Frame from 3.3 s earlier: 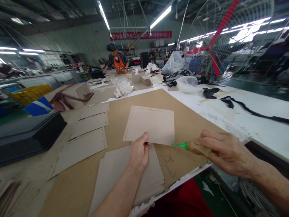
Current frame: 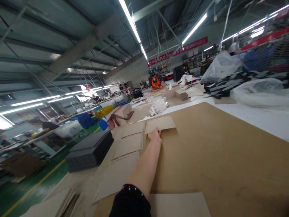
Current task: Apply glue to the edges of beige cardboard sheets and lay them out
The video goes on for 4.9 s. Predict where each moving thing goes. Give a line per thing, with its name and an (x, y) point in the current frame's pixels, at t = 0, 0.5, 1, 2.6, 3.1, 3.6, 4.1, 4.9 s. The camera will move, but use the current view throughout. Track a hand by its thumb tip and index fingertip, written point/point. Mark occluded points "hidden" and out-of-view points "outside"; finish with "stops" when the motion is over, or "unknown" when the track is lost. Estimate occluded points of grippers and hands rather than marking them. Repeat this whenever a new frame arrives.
beige cardboard sheet: (176, 206) (176, 206) outside outside outside outside outside outside
stack of beige cardboard sheets: (176, 210) (176, 210) (176, 210) (176, 210) (176, 210) outside outside outside
left hand: (154, 124)/(153, 126) (165, 144)/(164, 145) outside outside/(153, 207) outside/(160, 188) outside/(161, 210) outside outside

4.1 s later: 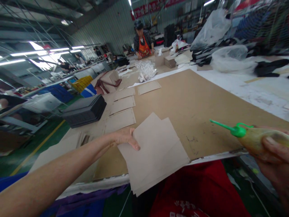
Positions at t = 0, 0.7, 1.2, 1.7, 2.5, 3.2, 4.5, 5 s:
glue bottle with green nozzle: (258, 139) (279, 140) (253, 138) (227, 135) (182, 140) (177, 146) (166, 130) (164, 121)
beige cardboard sheet: (149, 148) (152, 137) (180, 136) (178, 133) stops
stack of beige cardboard sheets: (158, 156) (175, 137) stops
left hand: (139, 151)/(144, 143) (157, 143)/(152, 138) (205, 160)/(198, 157) (168, 164)/(164, 153) (152, 133)/(155, 130) (156, 134)/(156, 130) (144, 134)/(150, 132) (148, 143)/(157, 135)
right hand: (258, 139)/(262, 130) (282, 140)/(282, 131) (252, 136)/(249, 127) (225, 134)/(223, 125) (182, 142)/(178, 135) (182, 146)/(171, 144) (161, 131)/(166, 132) (160, 122)/(165, 122)

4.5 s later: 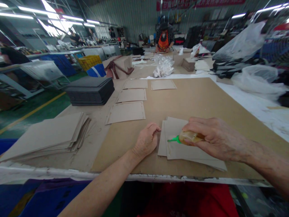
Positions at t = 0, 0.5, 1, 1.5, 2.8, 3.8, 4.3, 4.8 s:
glue bottle with green nozzle: (190, 138) (184, 127) (181, 118) (186, 114) (224, 113) (240, 125) (260, 143) (277, 156)
left hand: (154, 134)/(161, 133) (156, 145)/(167, 138) (156, 144)/(165, 138) (154, 143)/(164, 137) (154, 139)/(163, 136) (159, 132)/(161, 131) (186, 158)/(191, 151) (191, 161)/(191, 149)
right hand: (184, 138)/(187, 139) (180, 126)/(185, 128) (178, 118)/(181, 117) (184, 117)/(188, 116) (222, 114)/(225, 113) (238, 126)/(245, 125) (253, 143)/(264, 144) (266, 157)/(273, 157)

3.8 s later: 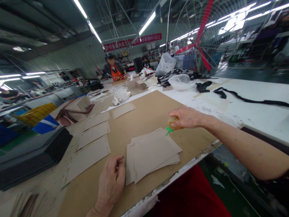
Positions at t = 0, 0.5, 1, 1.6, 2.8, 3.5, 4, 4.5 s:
glue bottle with green nozzle: (174, 123) (184, 131) (192, 136) (191, 134) (200, 129) (205, 126) (198, 138) (187, 155)
beige cardboard sheet: (154, 154) (154, 154) (154, 154) (154, 154) (155, 149) (150, 141) (140, 132) (151, 139)
left hand: (122, 162)/(124, 159) (155, 171)/(157, 161) (159, 171)/(157, 159) (156, 168)/(158, 161) (156, 168)/(157, 158) (146, 157)/(148, 158) (132, 139)/(135, 140) (143, 153)/(146, 152)
right hand: (173, 124)/(176, 122) (182, 133)/(186, 130) (187, 140)/(192, 137) (186, 139)/(190, 137) (196, 130)/(195, 127) (203, 123)/(203, 122) unknown

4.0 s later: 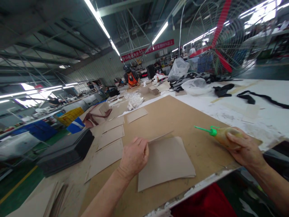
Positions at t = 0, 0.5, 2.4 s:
glue bottle with green nozzle: (216, 150) (203, 168) (197, 165)
beige cardboard sheet: (153, 139) (161, 146) (160, 142)
left hand: (145, 145)/(147, 146) (155, 160)/(158, 160) (149, 152)/(152, 152)

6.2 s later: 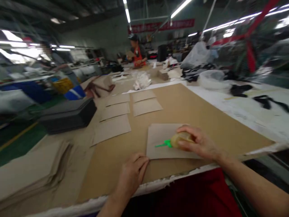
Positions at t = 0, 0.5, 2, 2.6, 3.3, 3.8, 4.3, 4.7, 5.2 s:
glue bottle with green nozzle: (182, 140) (170, 146) (168, 147) (166, 144) (165, 140) (161, 126) (163, 118) (182, 116) (196, 115)
left hand: (145, 163)/(147, 165) (148, 162)/(150, 164) (147, 140)/(146, 140) (187, 174)/(178, 156) (187, 174)/(177, 155) (186, 175)/(177, 155) (185, 172)/(177, 154) (183, 171)/(176, 155) (182, 170)/(176, 154)
right hand: (178, 142)/(175, 134) (167, 147)/(164, 143) (162, 149)/(163, 148) (162, 146)/(164, 146) (160, 142)/(163, 142) (157, 127)/(161, 126) (160, 120)/(163, 119) (180, 117)/(183, 116) (192, 116)/(194, 116)

